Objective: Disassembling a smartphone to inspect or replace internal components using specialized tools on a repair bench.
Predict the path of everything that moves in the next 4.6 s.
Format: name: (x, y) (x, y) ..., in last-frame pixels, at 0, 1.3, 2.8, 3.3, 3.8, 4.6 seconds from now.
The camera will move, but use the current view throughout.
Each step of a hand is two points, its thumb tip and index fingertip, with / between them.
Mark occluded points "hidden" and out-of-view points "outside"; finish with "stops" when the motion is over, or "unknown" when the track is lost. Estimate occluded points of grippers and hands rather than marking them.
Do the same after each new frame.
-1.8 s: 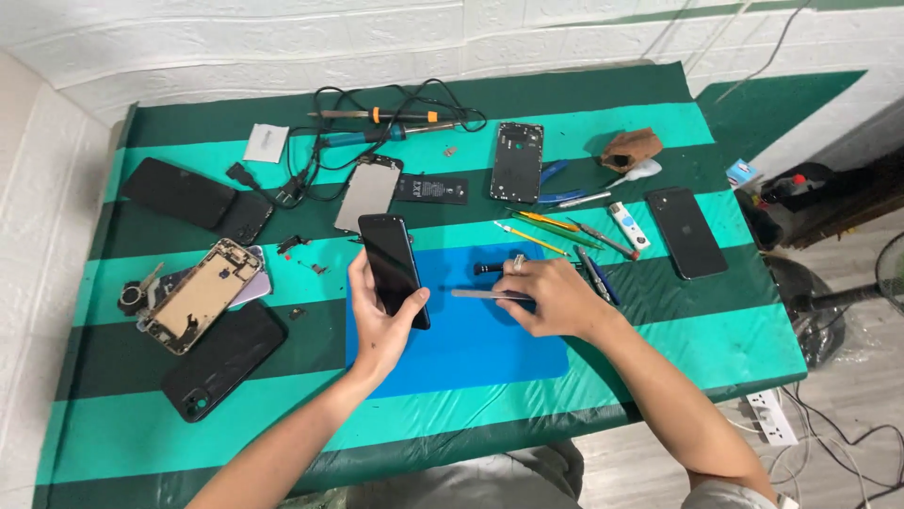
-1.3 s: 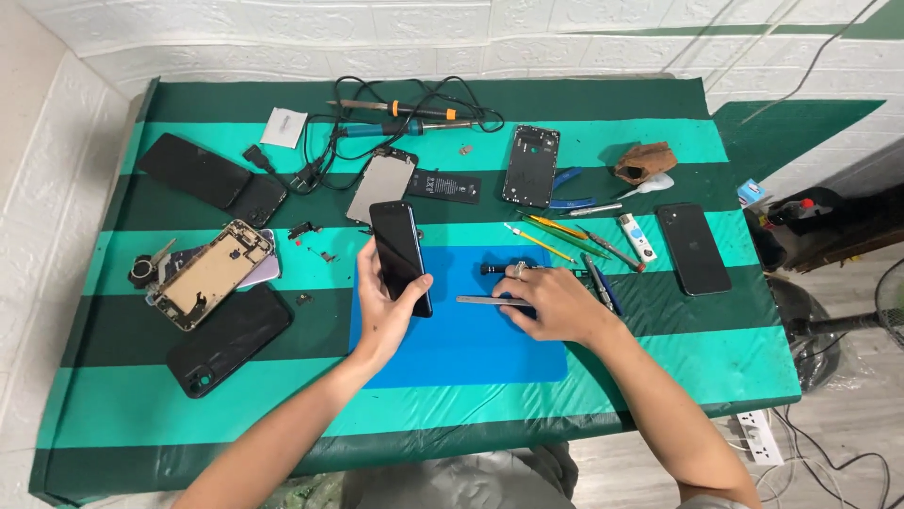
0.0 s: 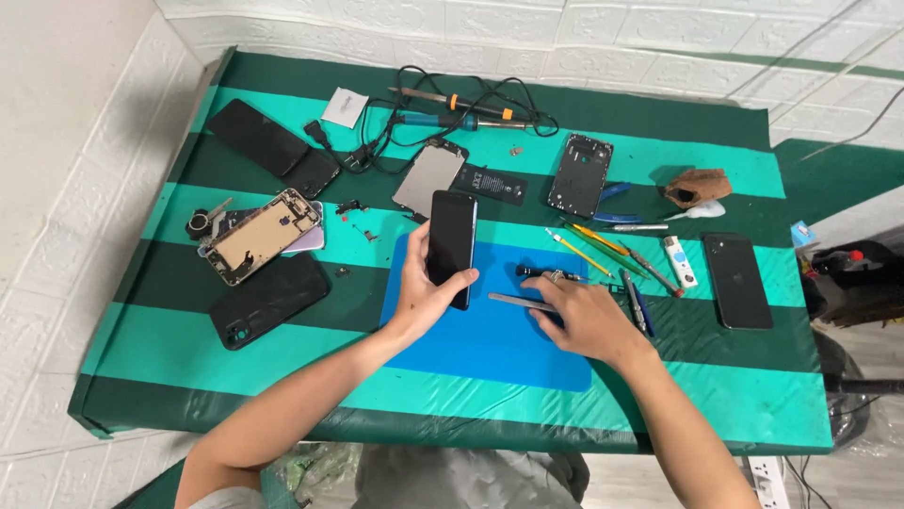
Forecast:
metal tweezers: (534, 304) (532, 303) (532, 303) (569, 273) (557, 285) (553, 290)
right hand: (531, 311)/(523, 289) (531, 312)/(521, 287) (531, 308)/(530, 300) (577, 282)/(574, 275) (563, 288)/(562, 286) (559, 295)/(558, 289)

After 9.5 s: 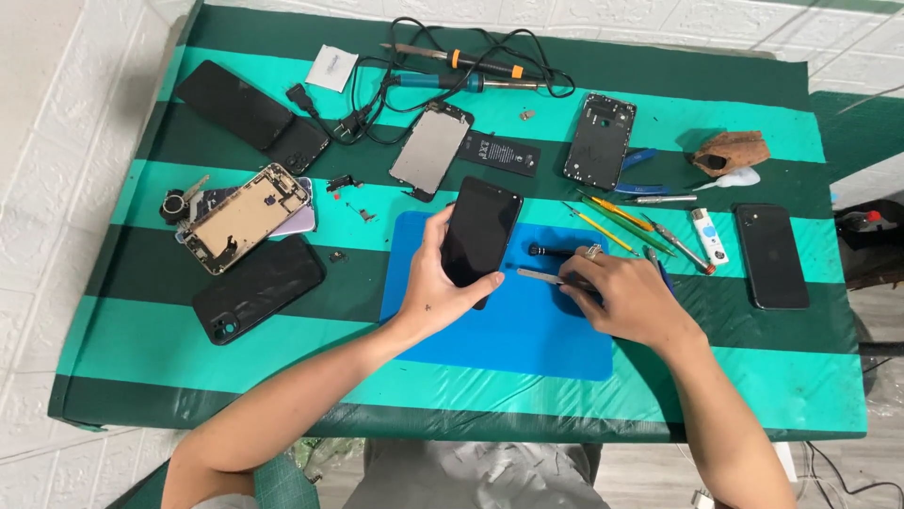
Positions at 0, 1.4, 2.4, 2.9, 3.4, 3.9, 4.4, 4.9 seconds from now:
right hand: (565, 283)/(568, 280) (562, 291)/(562, 284) (560, 293)/(561, 287) (561, 294)/(563, 288) (561, 295)/(561, 289) (559, 296)/(559, 287) (562, 297)/(564, 289) (563, 304)/(564, 296)

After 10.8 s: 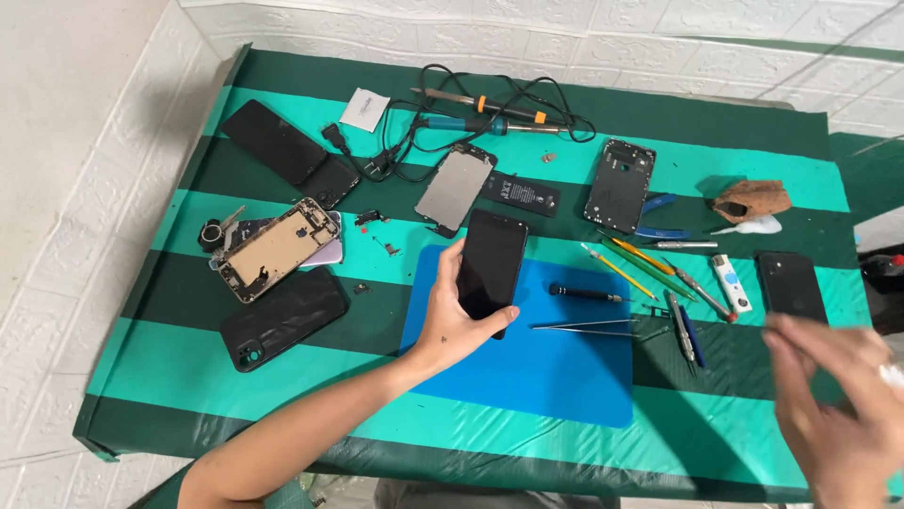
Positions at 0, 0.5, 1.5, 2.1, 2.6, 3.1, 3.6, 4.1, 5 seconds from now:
black smartphone with glossy screen: (492, 269) (490, 269) (495, 277) (486, 274) (497, 280) (492, 283) (493, 333) (490, 336) (496, 341)
long thin metal pry tool: hidden (659, 282) (603, 297) (611, 294) (614, 307) (632, 323) (611, 395) (590, 419) (590, 413)
left hand: (516, 310)/(474, 238) (512, 309)/(474, 235) (516, 329)/(484, 242) (514, 324)/(474, 239) (522, 336)/(488, 240) (520, 337)/(488, 269) (535, 347)/(502, 332) (536, 352)/(539, 333) (539, 344)/(546, 326)
right hand: (772, 336)/(778, 325) (691, 236)/(678, 229) (639, 253)/(627, 253) (599, 293)/(593, 288) (573, 310)/(588, 317) (557, 315)/(585, 317) (541, 342)/(564, 354) (530, 370)/(550, 371) (534, 359)/(556, 349)

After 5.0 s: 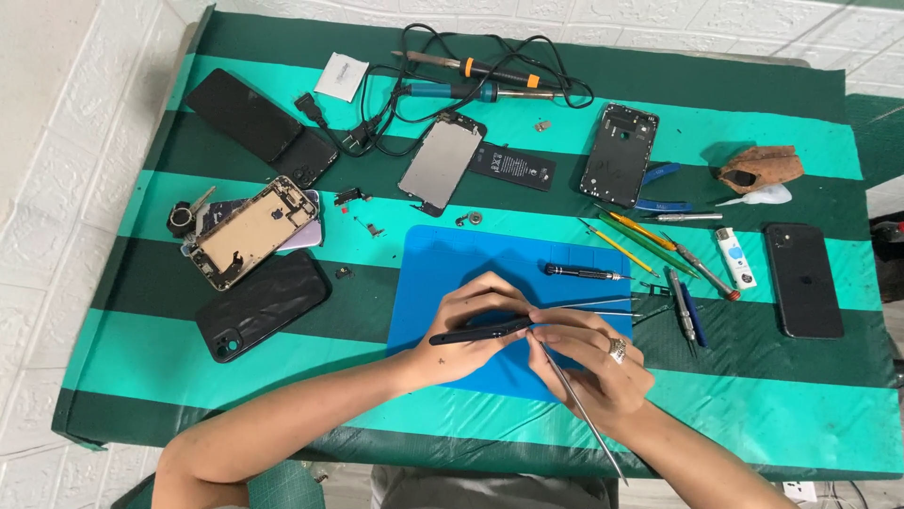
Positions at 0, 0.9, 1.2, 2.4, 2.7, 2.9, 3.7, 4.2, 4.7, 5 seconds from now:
black smartphone with glossy screen: (480, 331) (487, 334) (487, 332) (490, 330) (497, 289) (490, 312) (485, 318) (478, 330) (487, 329) (490, 328)
long thin metal pry tool: (581, 407) (580, 403) (583, 402) hidden hidden hidden (577, 428) (573, 423) (548, 420) (549, 420)
left hand: (527, 334)/(535, 313) (524, 331)/(536, 304) (526, 330)/(535, 306) (529, 322)/(540, 306) (498, 302)/(455, 252) (514, 329)/(495, 283) (506, 314)/(487, 301) (517, 342)/(484, 317) (512, 340)/(492, 318) (513, 334)/(492, 318)
right hand: (522, 349)/(544, 339) (527, 344)/(541, 343) (529, 339)/(543, 336) (538, 326)/(558, 318) (537, 320)/(554, 313) (522, 339)/(534, 341) (518, 369)/(529, 367) (507, 367)/(521, 366) (498, 359)/(516, 360) (497, 358)/(516, 360)

